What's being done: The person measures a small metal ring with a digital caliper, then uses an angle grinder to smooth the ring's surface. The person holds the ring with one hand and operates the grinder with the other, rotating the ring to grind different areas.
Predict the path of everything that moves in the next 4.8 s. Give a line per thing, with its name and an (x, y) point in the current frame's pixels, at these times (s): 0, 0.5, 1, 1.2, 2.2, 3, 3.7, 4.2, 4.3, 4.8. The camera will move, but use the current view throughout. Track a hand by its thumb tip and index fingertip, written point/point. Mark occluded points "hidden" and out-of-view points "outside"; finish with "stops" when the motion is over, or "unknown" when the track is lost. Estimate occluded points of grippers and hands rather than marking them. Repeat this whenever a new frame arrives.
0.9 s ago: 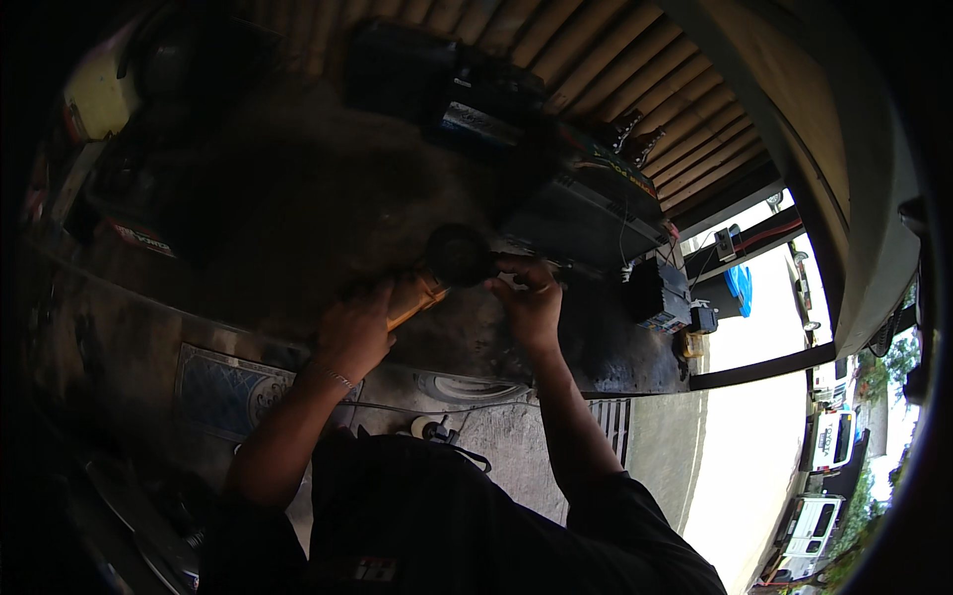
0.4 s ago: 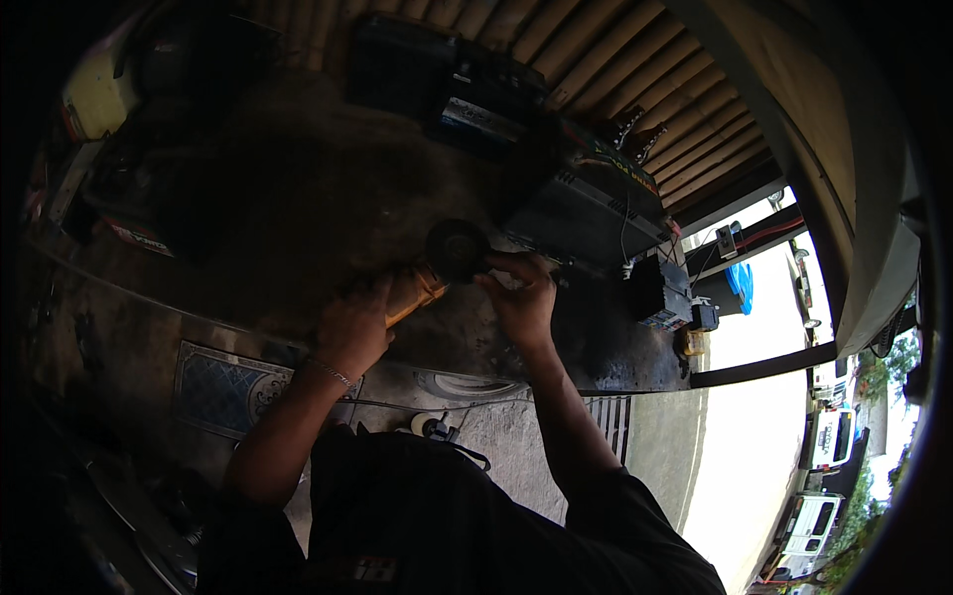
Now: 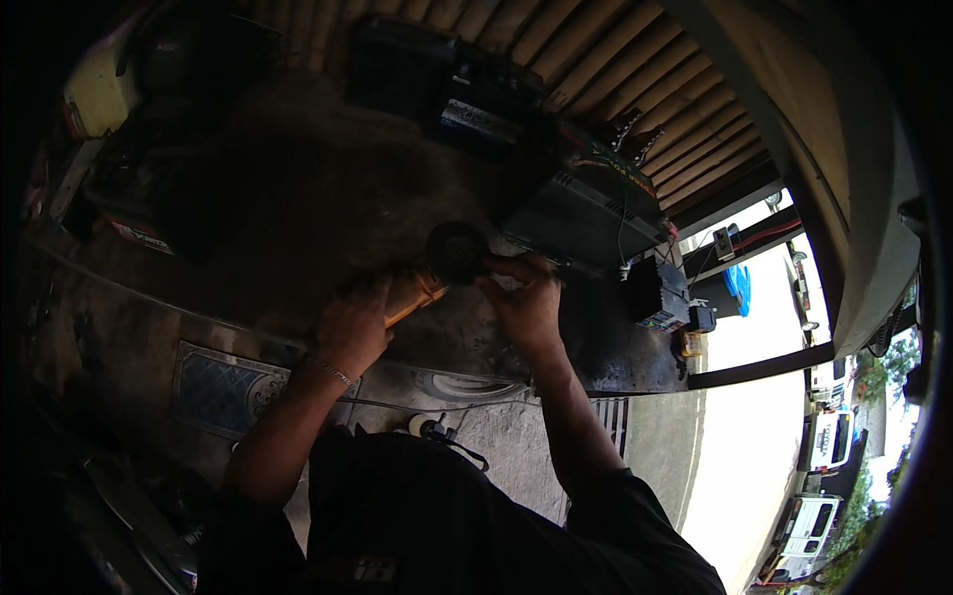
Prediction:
small metal ring: (485, 266) (496, 272) (515, 269) (506, 269) (486, 269) (490, 273) (512, 268) (504, 266) (497, 268) (484, 270)
right hand: (483, 283)/(491, 261) (501, 286)/(499, 267) (527, 276)/(525, 259) (520, 279)/(518, 261) (486, 284)/(492, 263) (493, 288)/(494, 266) (523, 279)/(523, 258) (509, 282)/(509, 257) (501, 281)/(503, 258) (484, 286)/(487, 266)

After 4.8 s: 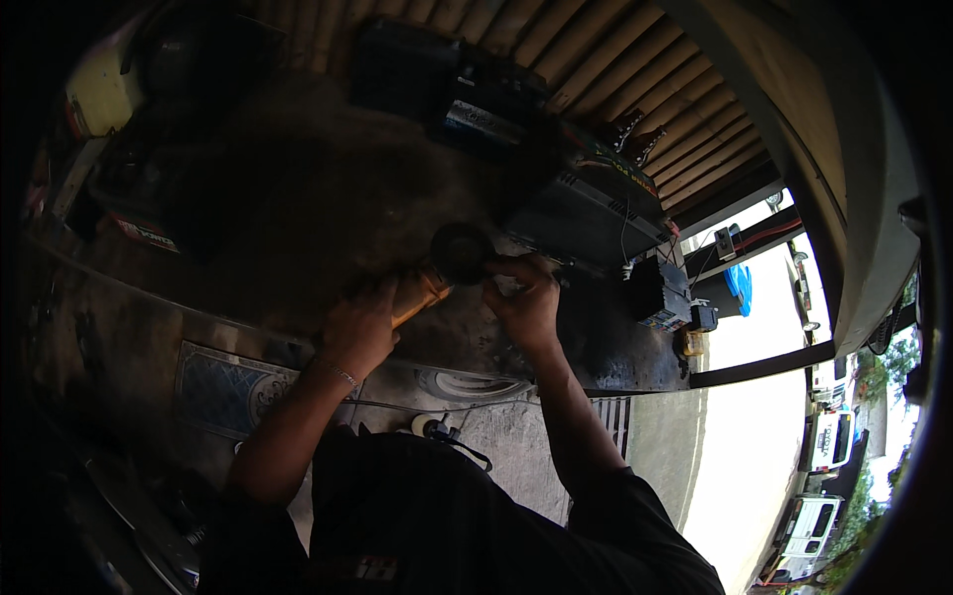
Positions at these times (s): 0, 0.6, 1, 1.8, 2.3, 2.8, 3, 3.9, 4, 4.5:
small metal ring: (490, 269) (492, 271) (497, 273) (512, 262) (500, 262) (489, 268) (492, 269) (505, 268) (506, 268) (500, 263)
right hand: (489, 285)/(492, 265) (492, 286)/(493, 265) (500, 286)/(498, 265) (526, 275)/(518, 250) (501, 275)/(505, 256) (488, 281)/(493, 260) (492, 284)/(494, 264) (513, 279)/(508, 257) (518, 278)/(514, 255) (504, 275)/(507, 256)

